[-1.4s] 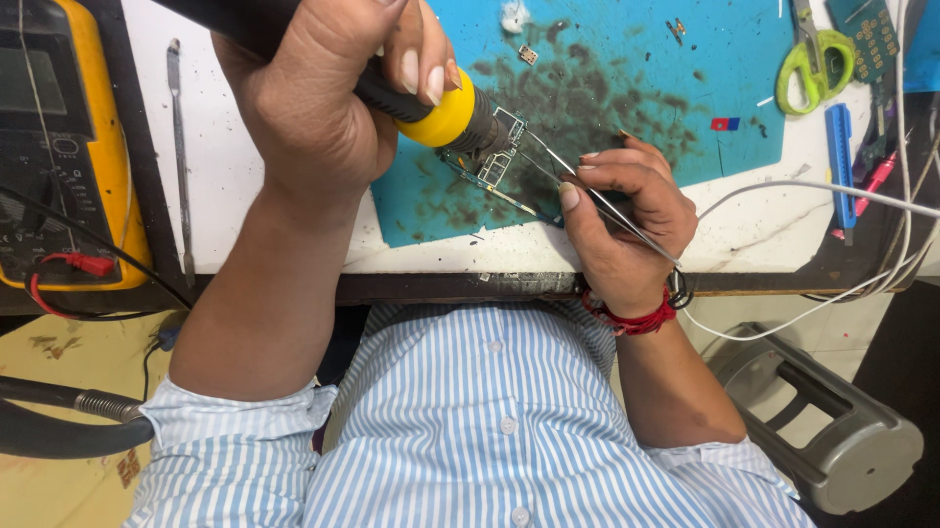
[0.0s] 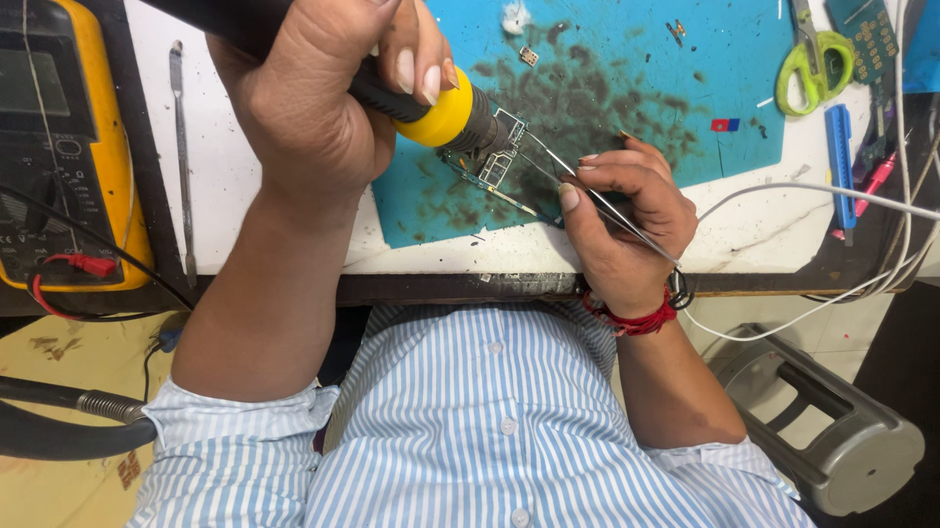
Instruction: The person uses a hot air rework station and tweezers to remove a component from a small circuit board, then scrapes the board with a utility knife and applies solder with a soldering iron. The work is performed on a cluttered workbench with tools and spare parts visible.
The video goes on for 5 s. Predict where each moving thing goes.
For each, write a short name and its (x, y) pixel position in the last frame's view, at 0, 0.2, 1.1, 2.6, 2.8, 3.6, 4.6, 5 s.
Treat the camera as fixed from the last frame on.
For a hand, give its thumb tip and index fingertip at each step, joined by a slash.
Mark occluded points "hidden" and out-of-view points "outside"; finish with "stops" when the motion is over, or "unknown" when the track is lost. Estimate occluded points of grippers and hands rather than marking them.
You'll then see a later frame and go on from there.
black and yellow hot air gun: (417, 95) (418, 95) (416, 93) (417, 94) (416, 94) (414, 93) (325, 44) (182, 208)
metal tweezers: (601, 204) (598, 202) (600, 203) (597, 204) (599, 203) (604, 201) (619, 197) (529, 283)
left hand: outside/(391, 48) outside/(392, 48) outside/(389, 49) outside/(389, 53) outside/(388, 48) outside/(387, 51) outside/(219, 25) outside/(20, 256)
right hand: (570, 189)/(587, 178) (567, 188)/(585, 177) (567, 189)/(585, 179) (567, 188)/(583, 178) (566, 188)/(583, 178) (574, 188)/(591, 180) (576, 210)/(601, 176) (507, 275)/(496, 254)

